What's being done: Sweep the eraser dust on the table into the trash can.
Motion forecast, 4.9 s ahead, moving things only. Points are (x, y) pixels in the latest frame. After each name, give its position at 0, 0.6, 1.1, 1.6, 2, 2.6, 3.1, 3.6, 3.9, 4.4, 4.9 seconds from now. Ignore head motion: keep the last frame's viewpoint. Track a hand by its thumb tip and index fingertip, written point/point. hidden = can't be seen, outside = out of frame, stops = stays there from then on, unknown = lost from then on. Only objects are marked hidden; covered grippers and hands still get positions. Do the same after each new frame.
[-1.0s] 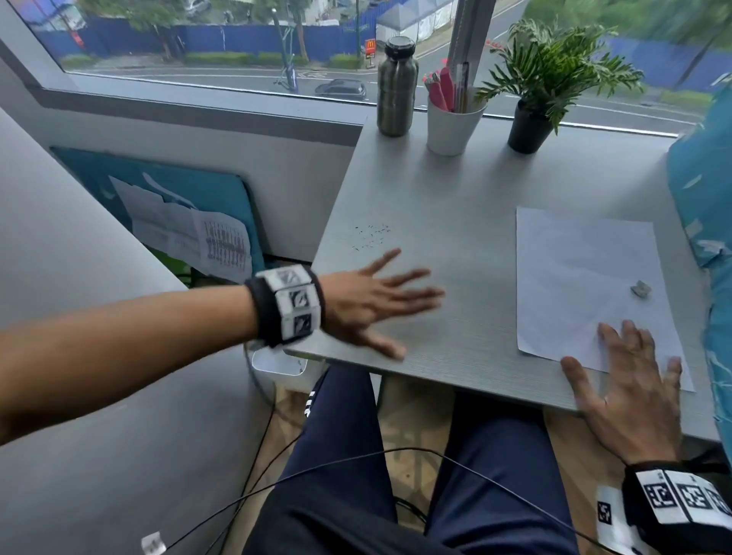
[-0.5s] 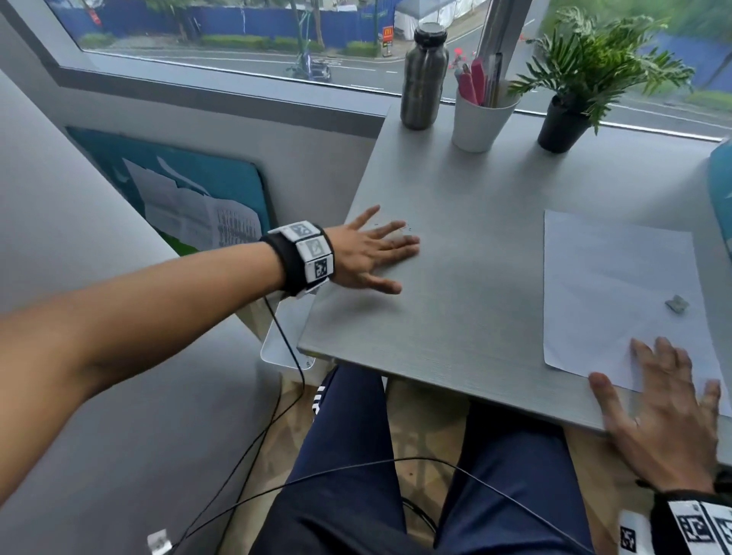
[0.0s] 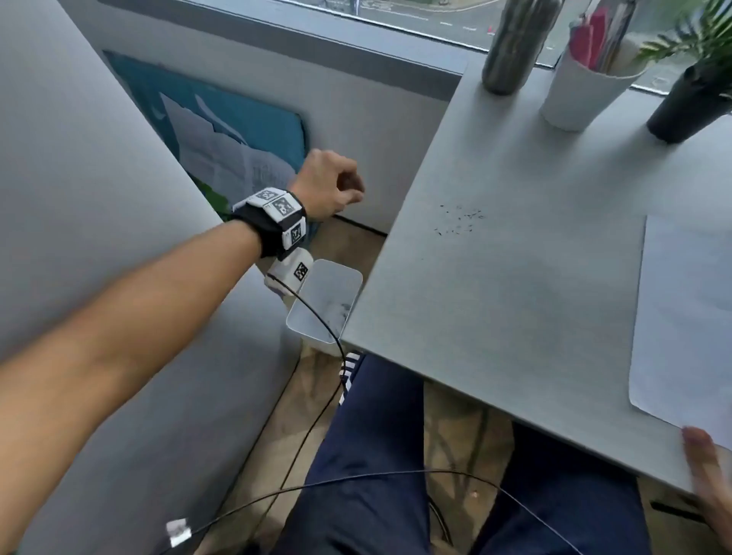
small white trash can: (325, 303) hidden hidden hidden hidden (358, 238) (355, 241) (349, 243) (350, 245) (353, 250) (345, 263)
dark eraser dust: (460, 220) (460, 220) (460, 220) (460, 220) (460, 220) (460, 220) (452, 213) (405, 222) hidden hidden hidden

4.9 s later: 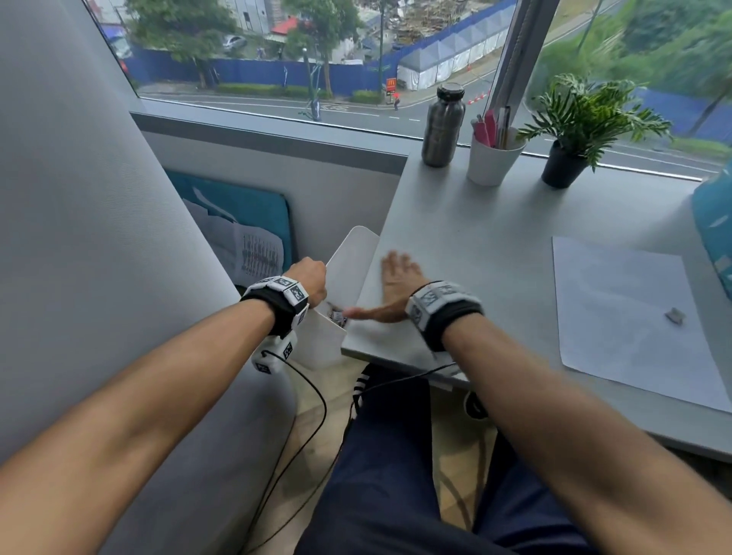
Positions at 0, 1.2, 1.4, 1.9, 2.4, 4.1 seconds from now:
small white trash can: (337, 295) (331, 315) (327, 313) (339, 277) (344, 266) hidden
left hand: (313, 282)/(310, 284) (305, 298)/(301, 299) (303, 296)/(300, 297) (311, 262)/(308, 264) (325, 251)/(322, 252) unknown
right hand: (345, 310)/(387, 258) (330, 340)/(378, 287) (305, 329)/(339, 280) (443, 247)/(488, 231) (354, 261)/(384, 227) unknown

